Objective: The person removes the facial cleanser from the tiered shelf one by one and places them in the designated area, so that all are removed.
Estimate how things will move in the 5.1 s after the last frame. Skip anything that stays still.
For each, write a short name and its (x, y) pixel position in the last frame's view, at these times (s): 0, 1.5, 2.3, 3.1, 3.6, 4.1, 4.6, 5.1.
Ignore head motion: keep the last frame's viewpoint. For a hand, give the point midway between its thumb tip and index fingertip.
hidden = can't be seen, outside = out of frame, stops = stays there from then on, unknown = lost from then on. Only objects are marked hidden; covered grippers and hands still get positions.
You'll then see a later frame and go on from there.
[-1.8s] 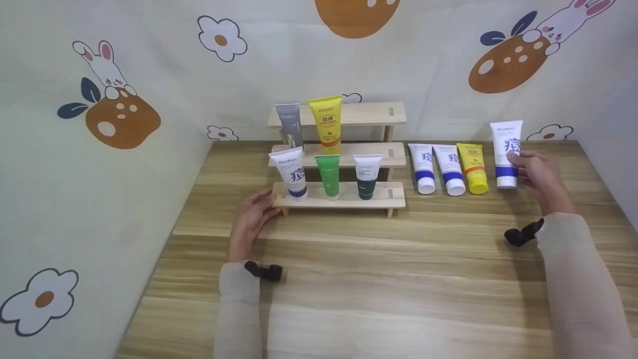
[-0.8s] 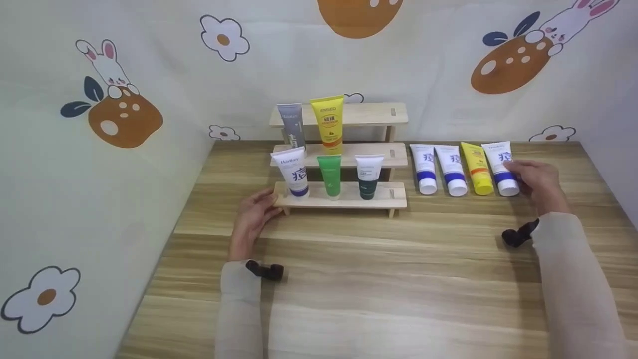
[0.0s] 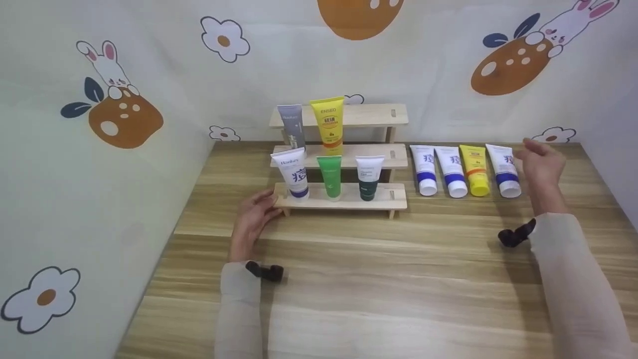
yellow tube: (330, 127) (330, 127) (330, 127) (331, 126) (342, 127) (372, 124) (410, 120) (449, 121)

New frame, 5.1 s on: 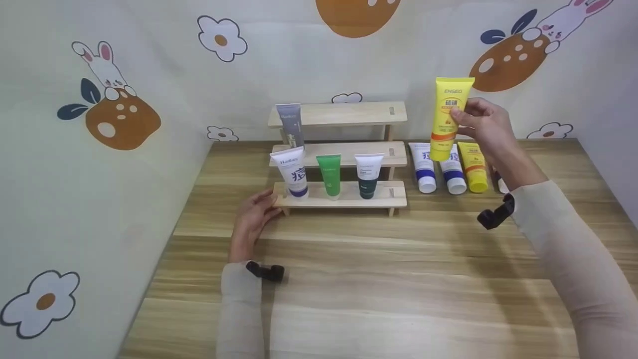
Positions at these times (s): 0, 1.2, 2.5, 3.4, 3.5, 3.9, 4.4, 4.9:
yellow tube: (448, 118) (520, 141) (529, 169) stops
right hand: (447, 108) (522, 129) (535, 160) unknown

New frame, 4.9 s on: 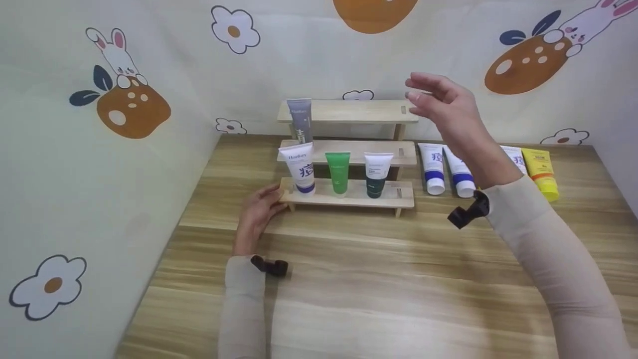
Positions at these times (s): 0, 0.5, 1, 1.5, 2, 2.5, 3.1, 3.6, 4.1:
gray tube: (301, 122) (301, 122) (301, 122) (301, 122) (301, 122) (307, 122) (349, 91) (394, 86) (426, 110)
right hand: (405, 88) (357, 97) (321, 111) (307, 113) (302, 117) (305, 116) (348, 84) (395, 77) (426, 100)

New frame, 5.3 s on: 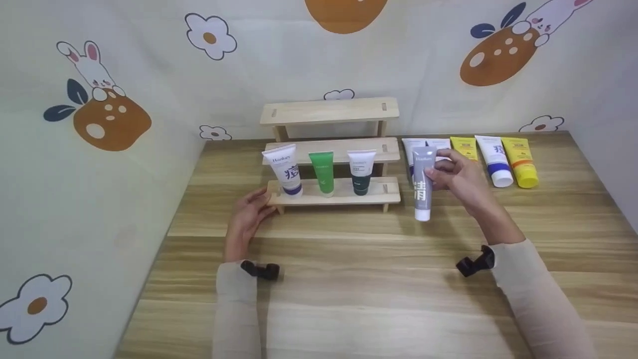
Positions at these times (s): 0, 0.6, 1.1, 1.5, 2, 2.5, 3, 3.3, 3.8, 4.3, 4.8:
gray tube: (424, 182) (427, 202) (427, 211) (426, 211) stops
right hand: (423, 166) (424, 188) (424, 197) (423, 198) (423, 197) (423, 190) (390, 174) (374, 167) (366, 166) stops

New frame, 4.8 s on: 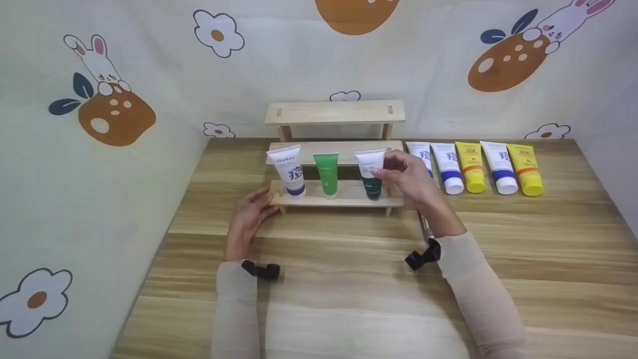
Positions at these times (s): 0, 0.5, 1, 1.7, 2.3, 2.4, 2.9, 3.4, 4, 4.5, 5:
white and dark green tube: (372, 175) (397, 177) (440, 190) (457, 198) (459, 214) (460, 214) (461, 218) (461, 221) (460, 221) (461, 228) (461, 228)
right hand: (371, 170) (398, 172) (441, 177) (459, 177) (457, 193) (457, 195) (459, 200) (458, 205) (459, 204) (461, 196) (421, 183)

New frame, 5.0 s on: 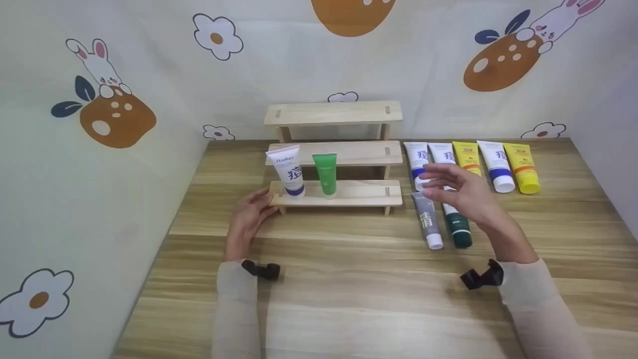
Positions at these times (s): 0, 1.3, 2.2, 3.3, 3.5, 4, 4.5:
bright green tube: (326, 175) (326, 175) (327, 176) (410, 184) (433, 181) (466, 182) (482, 200)
right hand: (419, 182) (333, 175) (325, 179) (408, 179) (434, 173) (471, 166) (484, 179)

